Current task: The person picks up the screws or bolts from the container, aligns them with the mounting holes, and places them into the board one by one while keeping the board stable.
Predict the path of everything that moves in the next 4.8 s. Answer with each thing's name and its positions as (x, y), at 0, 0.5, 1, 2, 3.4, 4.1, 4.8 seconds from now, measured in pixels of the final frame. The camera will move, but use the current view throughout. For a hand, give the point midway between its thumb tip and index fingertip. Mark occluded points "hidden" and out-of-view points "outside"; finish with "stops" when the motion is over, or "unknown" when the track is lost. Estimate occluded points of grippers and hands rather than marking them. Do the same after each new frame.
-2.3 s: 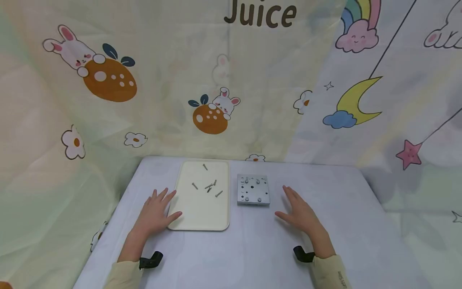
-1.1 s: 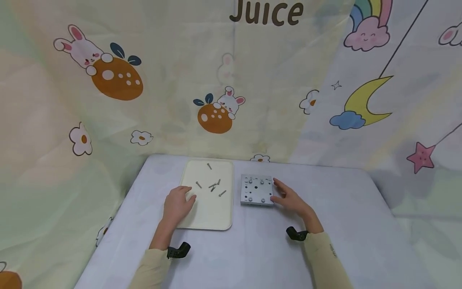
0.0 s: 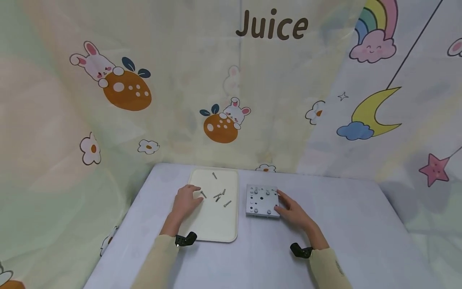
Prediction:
small silver screw: (204, 194) (203, 194) (205, 194) (219, 188) (252, 201) (253, 204) (252, 207)
left hand: (202, 192) (202, 194) (203, 193) (218, 187) (253, 201) (254, 203) (246, 204)

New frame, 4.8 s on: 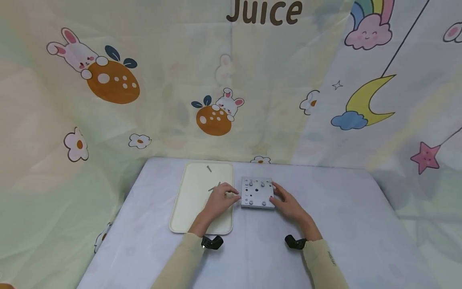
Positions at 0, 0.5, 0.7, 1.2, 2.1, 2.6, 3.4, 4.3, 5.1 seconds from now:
small silver screw: (223, 197) (223, 197) (223, 197) (223, 197) (223, 196) (226, 193) (246, 190) (253, 192) (252, 192)
left hand: (241, 198) (207, 199) (203, 200) (217, 200) (223, 198) (227, 194) (245, 188) (255, 191) (255, 192)

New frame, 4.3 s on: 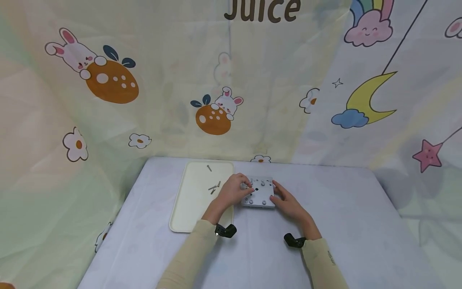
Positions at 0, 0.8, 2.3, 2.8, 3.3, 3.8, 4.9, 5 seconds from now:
small silver screw: (213, 192) (213, 192) hidden (212, 191) (214, 190) (216, 192) (240, 185) (242, 186)
left hand: (255, 191) (255, 191) (216, 199) (214, 193) (215, 192) (218, 192) (240, 185) (242, 186)

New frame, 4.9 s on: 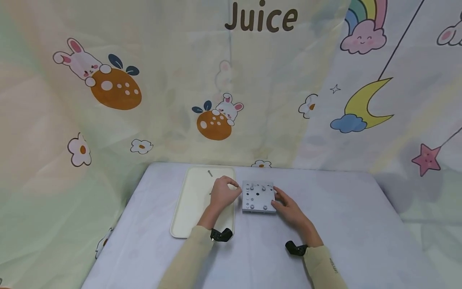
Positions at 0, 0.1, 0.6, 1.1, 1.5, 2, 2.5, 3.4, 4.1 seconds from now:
left hand: (240, 189) (243, 190) (249, 188) (251, 190) (250, 191) (249, 192) (246, 192) (214, 192) (216, 191)

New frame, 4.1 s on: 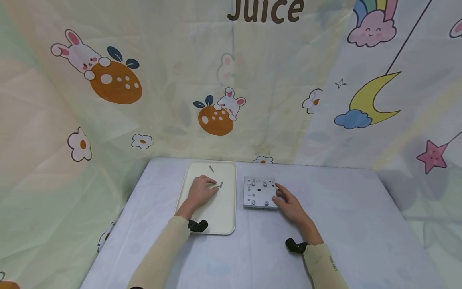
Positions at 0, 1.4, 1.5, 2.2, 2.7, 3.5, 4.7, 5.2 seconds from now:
small silver screw: (216, 187) (227, 183) (230, 181) (250, 178) (251, 178) (250, 178) (249, 184) (249, 184)
left hand: (217, 187) (228, 182) (231, 181) (252, 179) (254, 177) (253, 177) (233, 182) (224, 186)

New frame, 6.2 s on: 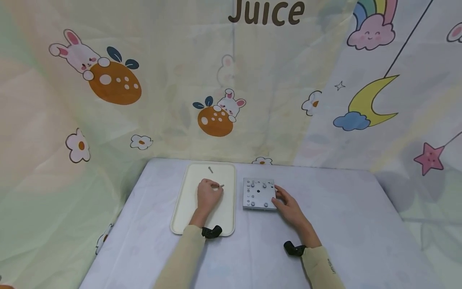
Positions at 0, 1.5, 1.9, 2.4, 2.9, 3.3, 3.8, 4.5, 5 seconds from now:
small silver screw: (221, 186) (239, 176) (246, 177) (256, 177) (262, 177) (260, 178) (260, 180) (259, 184) (259, 184)
left hand: (221, 188) (240, 176) (247, 177) (257, 178) (264, 177) (261, 179) (262, 180) (243, 177) (215, 178)

